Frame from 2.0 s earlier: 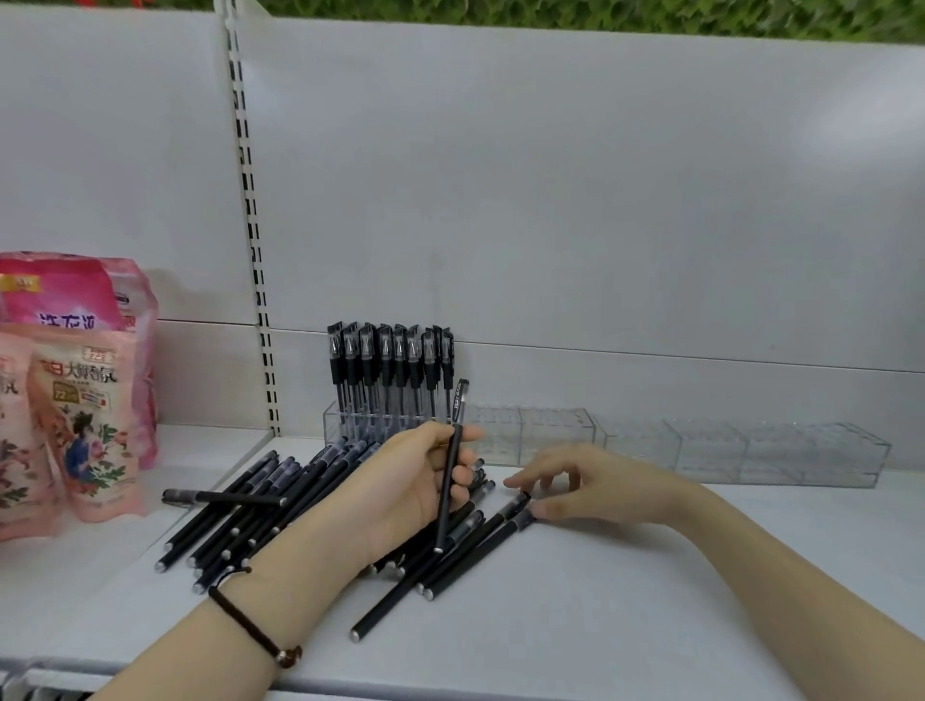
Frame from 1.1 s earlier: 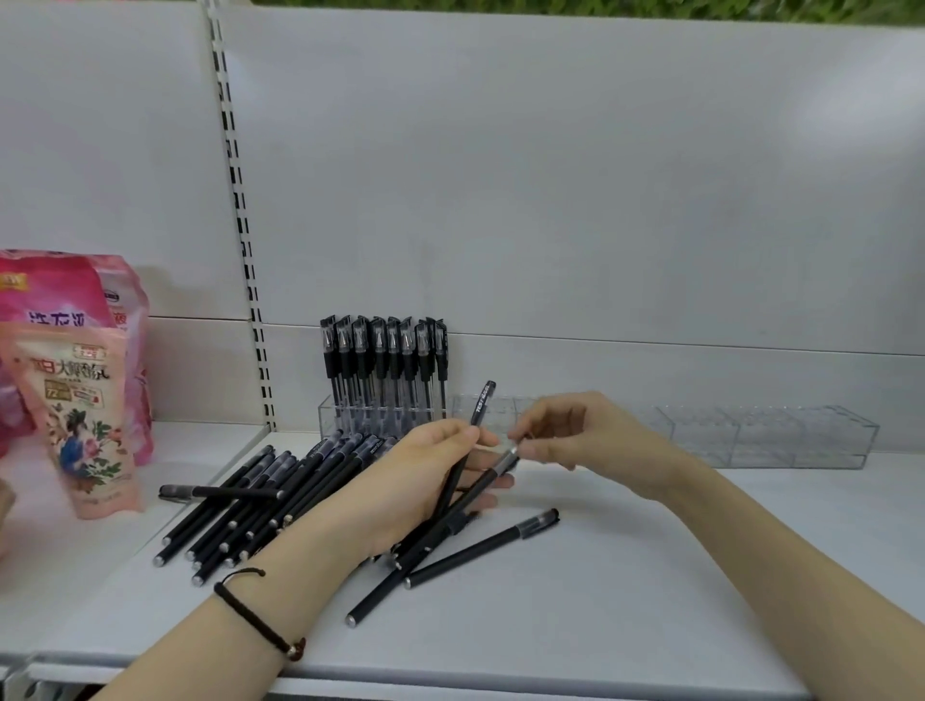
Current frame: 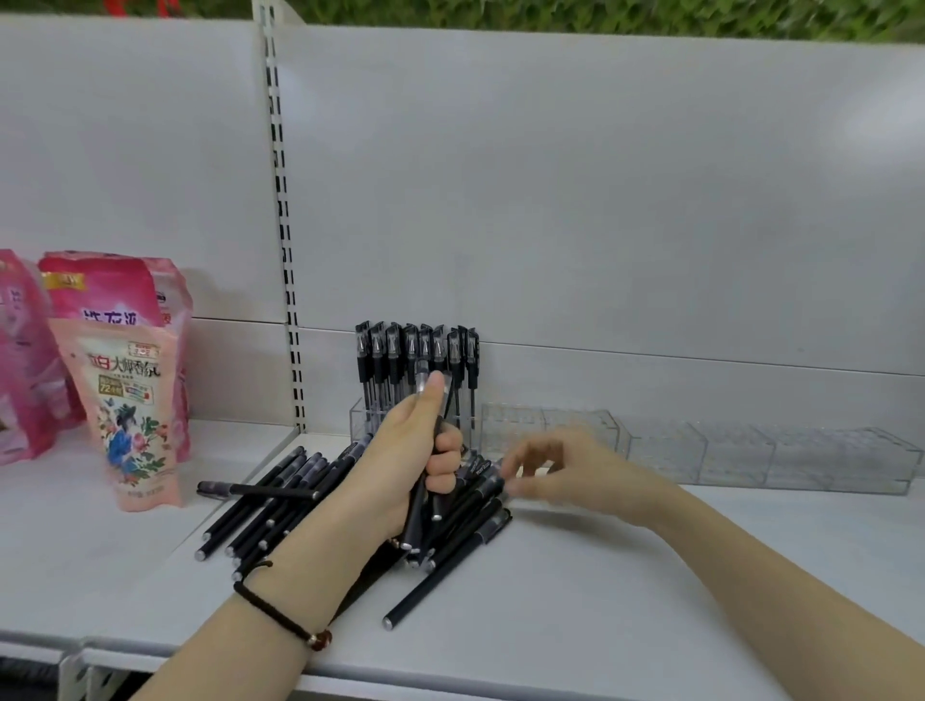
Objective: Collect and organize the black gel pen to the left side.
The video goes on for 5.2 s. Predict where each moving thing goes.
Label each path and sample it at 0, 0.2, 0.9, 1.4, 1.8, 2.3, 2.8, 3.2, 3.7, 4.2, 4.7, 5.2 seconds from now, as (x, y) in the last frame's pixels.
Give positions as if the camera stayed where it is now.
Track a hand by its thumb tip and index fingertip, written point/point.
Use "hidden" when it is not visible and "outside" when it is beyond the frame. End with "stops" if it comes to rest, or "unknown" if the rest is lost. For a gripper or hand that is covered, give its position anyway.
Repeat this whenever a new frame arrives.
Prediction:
bunch of black gel pens: (426, 460) (427, 462) (440, 480) (451, 491) (451, 483) (442, 475) (440, 479) (446, 485) (424, 458) (422, 450) (401, 443) (401, 455)
black gel pen: (447, 568) (447, 568) (470, 542) (483, 511) hidden hidden hidden hidden hidden hidden hidden hidden
black gel pen: hidden hidden hidden hidden (486, 524) (486, 524) (491, 522) (494, 492) hidden hidden hidden hidden
black gel pen: hidden hidden hidden hidden (494, 539) (494, 539) (494, 539) (494, 539) (497, 555) (442, 458) hidden hidden
black gel pen: hidden hidden hidden hidden hidden hidden hidden hidden hidden (472, 514) (472, 514) (490, 509)
left hand: (447, 372)/(456, 403) (448, 373)/(454, 406) (478, 408)/(474, 435) (510, 434)/(518, 467) (487, 403)/(484, 442) (476, 402)/(482, 431) (477, 407)/(478, 434) (495, 422)/(496, 449) (463, 396)/(464, 408) (472, 399)/(473, 419) (434, 375)/(428, 409) (439, 381)/(450, 403)
right hand: (503, 488)/(500, 475) (500, 522)/(487, 499) (522, 510)/(507, 503) (520, 453)/(507, 443) (523, 458)/(512, 407) (537, 526)/(528, 501) (539, 524)/(525, 506) (531, 463)/(517, 448) (553, 525)/(539, 510) (494, 407)/(487, 401) (499, 493)/(480, 480) (513, 509)/(500, 497)

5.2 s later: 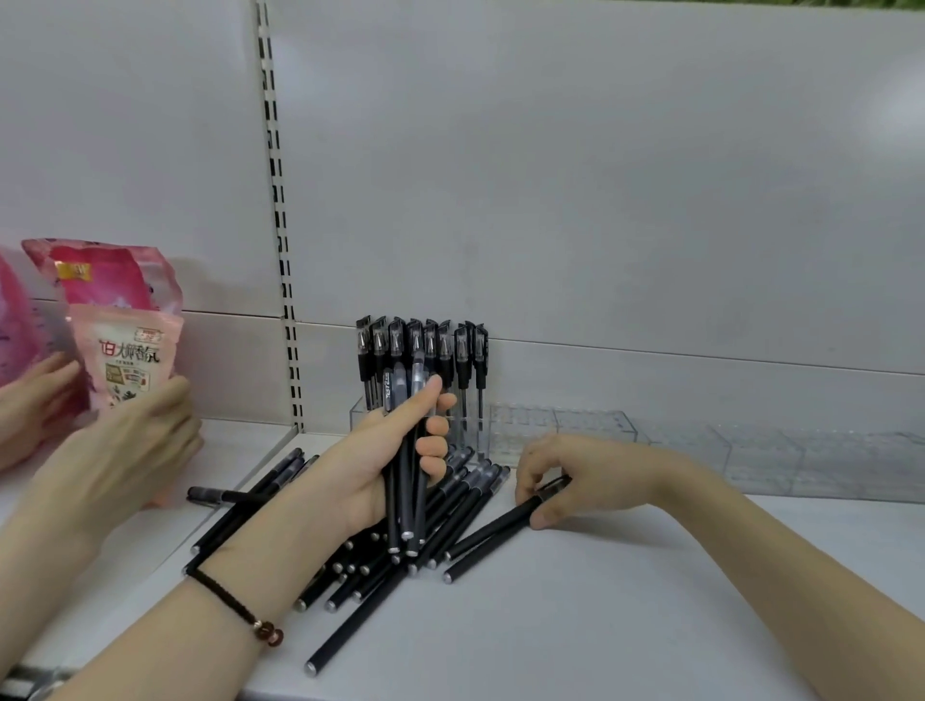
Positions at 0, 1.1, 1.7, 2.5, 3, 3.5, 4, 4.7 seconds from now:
bunch of black gel pens: (406, 463) (448, 476) (536, 408) (549, 443) (551, 410) (651, 399) (585, 406) (609, 429)
black gel pen: (503, 523) (491, 431) hidden hidden hidden hidden hidden hidden
black gel pen: hidden hidden hidden hidden hidden (703, 386) (688, 357) (696, 359)
left hand: (447, 383)/(458, 406) (504, 433)/(505, 440) (573, 398)/(563, 394) (597, 453)/(587, 419) (606, 393)/(592, 382) (694, 367)/(692, 371) (613, 376)/(611, 382) (639, 400)/(641, 413)
right hand: (525, 519)/(511, 507) (536, 388)/(518, 358) (565, 341)/(560, 289) (568, 418)/(576, 401) (612, 405)/(619, 411) (700, 337)/(694, 352) (672, 327)/(676, 330) (687, 322)/(687, 327)

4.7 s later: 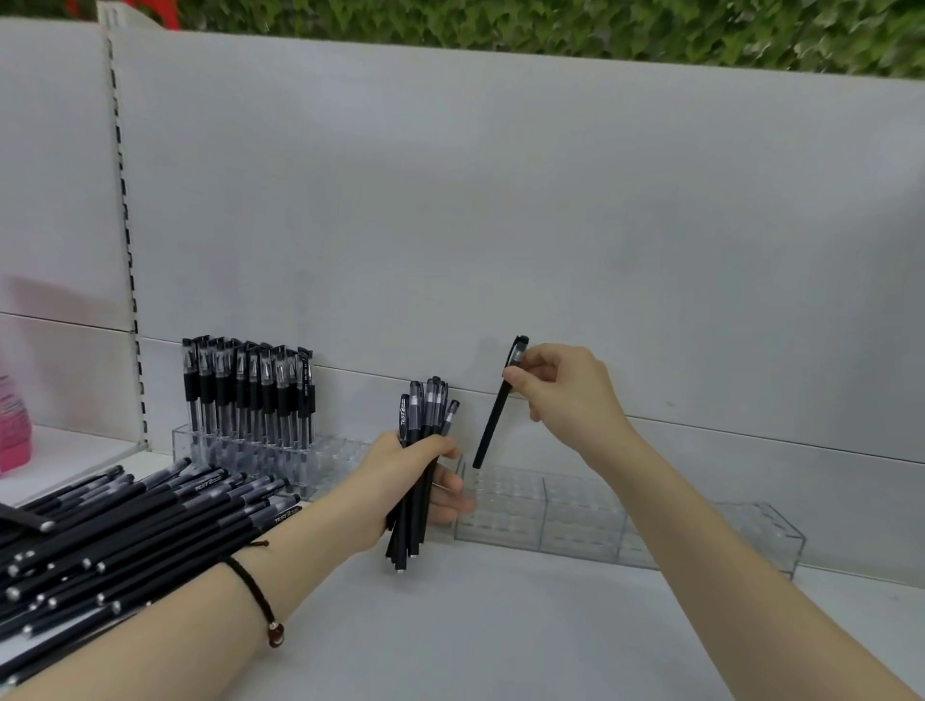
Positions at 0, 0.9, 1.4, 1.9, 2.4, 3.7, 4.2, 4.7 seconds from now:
bunch of black gel pens: (418, 471) (425, 461) (418, 455) (415, 474) (414, 471) (421, 470) (395, 458) (400, 466)
black gel pen: (500, 402) (479, 442) (483, 450) stops
black gel pen: hidden hidden (461, 421) (496, 419) hidden hidden hidden hidden
black gel pen: hidden hidden hidden hidden hidden hidden (543, 373) (518, 405)
left hand: (456, 443)/(458, 456) (462, 423)/(459, 432) (459, 418)/(464, 424) (453, 416)/(455, 445) (469, 435)/(462, 441) (466, 426)/(467, 426) (438, 406)/(436, 412) (429, 412)/(421, 427)
right hand: (508, 363)/(510, 369) (477, 393)/(494, 427) (488, 369)/(489, 378) (501, 370)/(508, 375) (471, 378)/(481, 399) (469, 371)/(496, 379) (571, 308)/(561, 326) (530, 343)/(527, 361)

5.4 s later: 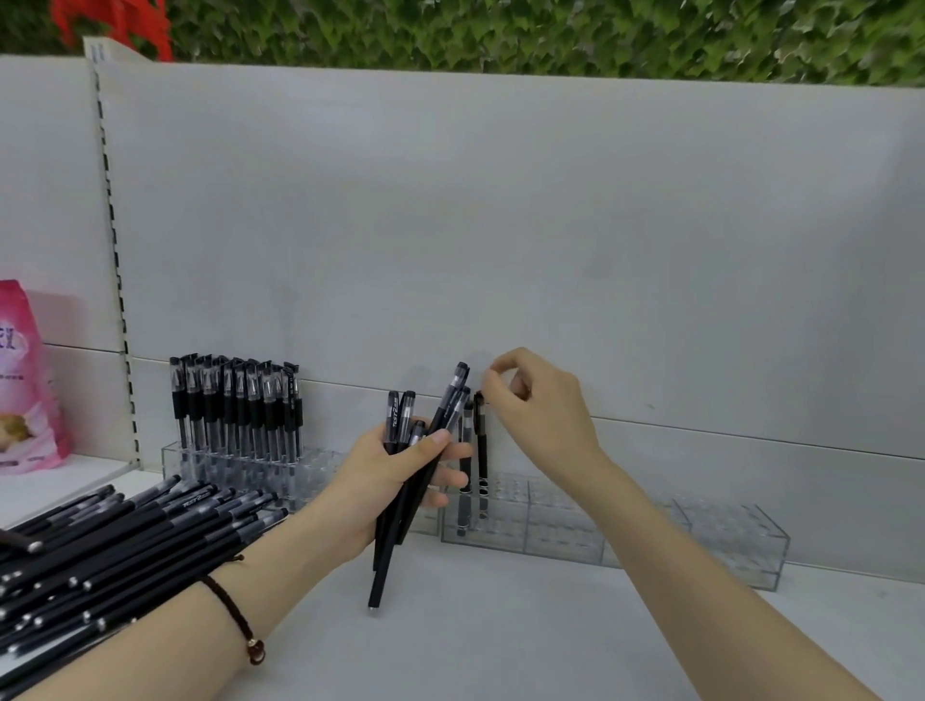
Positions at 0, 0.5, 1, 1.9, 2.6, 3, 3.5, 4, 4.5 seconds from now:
bunch of black gel pens: (406, 477) (397, 480) (389, 487) (401, 494) (394, 484) (412, 472) (408, 474) (395, 460) (398, 468)
black gel pen: hidden (471, 410) (492, 448) hidden hidden hidden hidden hidden hidden
black gel pen: hidden (429, 415) (418, 427) (470, 411) (494, 442) (492, 454) stops
black gel pen: hidden hidden hidden hidden hidden hidden (440, 443) (515, 404) (517, 416)
left hand: (447, 431)/(450, 431) (440, 425)/(440, 432) (427, 434)/(414, 443) (441, 419)/(449, 432) (409, 429)/(424, 423) (445, 417)/(446, 433) (442, 412)/(457, 422) (417, 410)/(425, 424) (411, 436)/(415, 434)
right hand: (482, 373)/(484, 381) (519, 337)/(517, 351) (494, 372)/(497, 382) (510, 326)/(500, 353) (492, 370)/(495, 396) (485, 353)/(497, 401) (456, 390)/(456, 396) (523, 341)/(522, 350) (520, 357)/(520, 361)

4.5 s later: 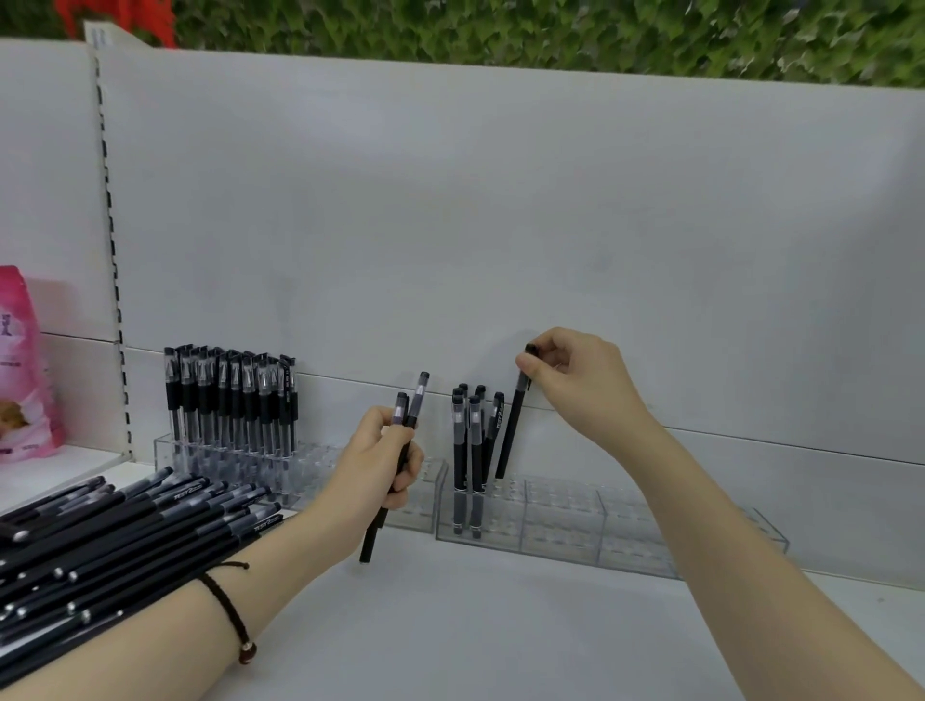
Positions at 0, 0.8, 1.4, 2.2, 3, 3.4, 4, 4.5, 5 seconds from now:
bunch of black gel pens: (393, 463) (428, 458) hidden hidden hidden hidden hidden hidden hidden
black gel pen: (515, 412) (499, 451) (499, 451) hidden hidden hidden hidden hidden hidden
black gel pen: hidden (462, 415) (518, 407) (500, 455) (500, 455) (500, 455) hidden hidden hidden
black gel pen: hidden hidden (402, 444) (451, 424) (514, 426) (518, 418) (501, 458) hidden hidden
left hand: (407, 431)/(411, 429) (452, 428)/(461, 433) (420, 413)/(438, 417) (448, 429)/(463, 439) (438, 473)/(409, 488) (425, 468)/(397, 486) (409, 463)/(384, 480) (338, 504)/(303, 513) (133, 508)/(144, 488)
right hand: (519, 353)/(519, 357) (489, 354)/(490, 374) (520, 348)/(525, 366) (485, 365)/(497, 390) (526, 359)/(524, 370) (528, 352)/(524, 362) (492, 420)/(506, 431) (443, 478)/(442, 457) (243, 538)/(267, 498)

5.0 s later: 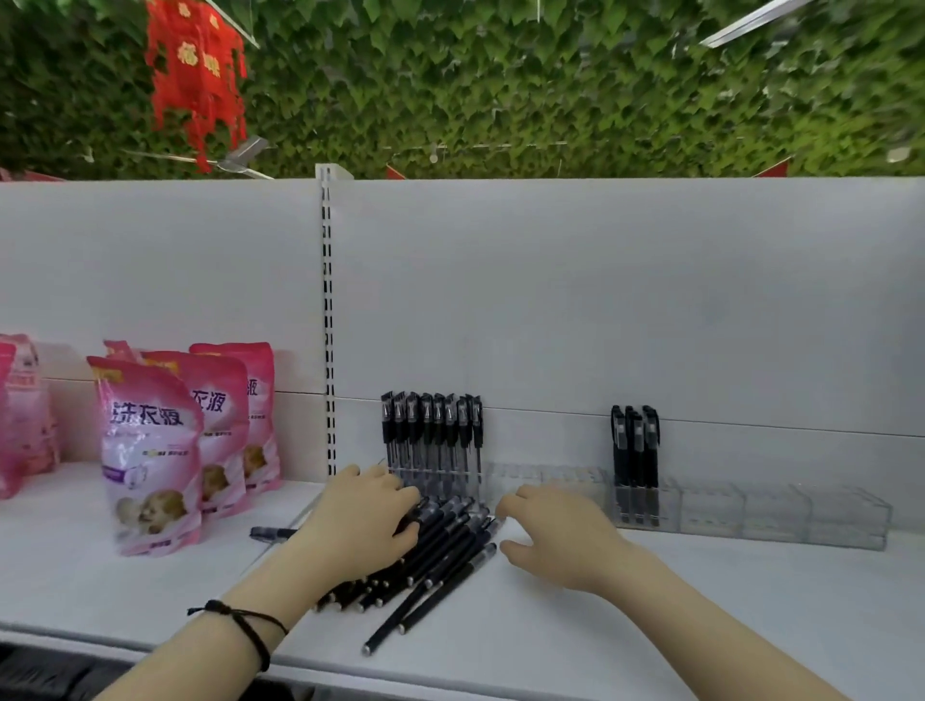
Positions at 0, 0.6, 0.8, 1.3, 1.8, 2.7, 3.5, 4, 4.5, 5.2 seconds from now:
bunch of black gel pens: hidden hidden hidden (446, 509) (432, 498) (446, 508) (407, 472) (425, 491) (404, 471) (416, 483)
black gel pen: hidden hidden hidden hidden hidden hidden (454, 549) (450, 496) hidden hidden
left hand: (427, 511)/(409, 500) (443, 489)/(429, 489) (450, 493)/(441, 497) (470, 471)/(464, 491) (452, 455)/(466, 468) (465, 459)/(473, 484) (428, 430)/(439, 446) (456, 450)/(458, 473) (425, 422)/(430, 447) (446, 444)/(456, 464)
right hand: (500, 528)/(497, 501) (477, 541)/(468, 536) (485, 555)/(477, 543) (485, 479)/(482, 466) (503, 535)/(482, 518) (503, 530)/(499, 516) (483, 534)/(480, 524) (475, 449)/(471, 431) (452, 495)/(483, 512) (454, 456)/(456, 456)

